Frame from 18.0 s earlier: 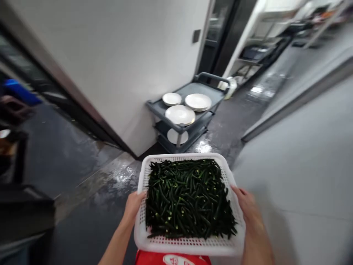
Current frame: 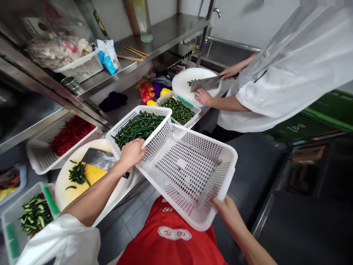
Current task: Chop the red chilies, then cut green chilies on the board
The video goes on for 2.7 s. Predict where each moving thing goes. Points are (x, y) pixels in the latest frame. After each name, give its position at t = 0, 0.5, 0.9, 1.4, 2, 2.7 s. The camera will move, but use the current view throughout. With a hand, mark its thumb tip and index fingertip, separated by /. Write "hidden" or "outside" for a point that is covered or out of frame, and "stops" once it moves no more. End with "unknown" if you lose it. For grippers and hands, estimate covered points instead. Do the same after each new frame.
white basket of whole green chilies: (138, 130) (143, 124) (155, 123) (155, 119) (150, 128) (154, 125)
empty white perforated basket: (185, 169) (175, 147) (169, 133) (170, 125) hidden hidden
left hand: (145, 147)/(143, 148) (158, 149)/(158, 148) (172, 140)/(168, 139) (168, 127)/(164, 128) (148, 98)/(141, 97) (152, 97)/(147, 95)

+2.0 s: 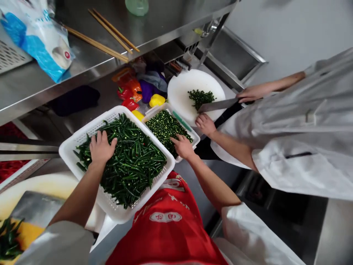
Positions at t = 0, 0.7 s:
left hand: (116, 138)/(106, 131) (127, 131)/(118, 124)
right hand: (173, 146)/(171, 139) (159, 122)/(157, 118)

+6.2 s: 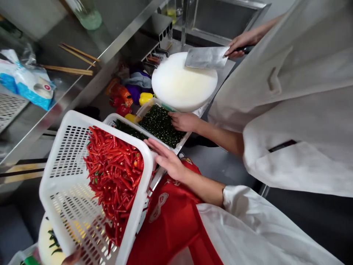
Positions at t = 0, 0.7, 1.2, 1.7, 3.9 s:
white basket of whole green chilies: (128, 130) (128, 130) (128, 130) (147, 97) (174, 77)
white basket of red chilies: (99, 188) (134, 93) (134, 48) (140, 39) (162, 18)
right hand: (156, 154)/(149, 137) (163, 57)/(159, 71) (156, 43)/(155, 39) (136, 38)/(138, 39) (212, 18)/(211, 19)

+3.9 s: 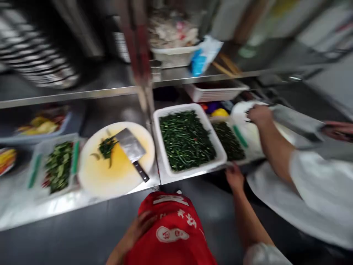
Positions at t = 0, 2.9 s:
right hand: (229, 171)/(232, 163) (263, 113)/(257, 115)

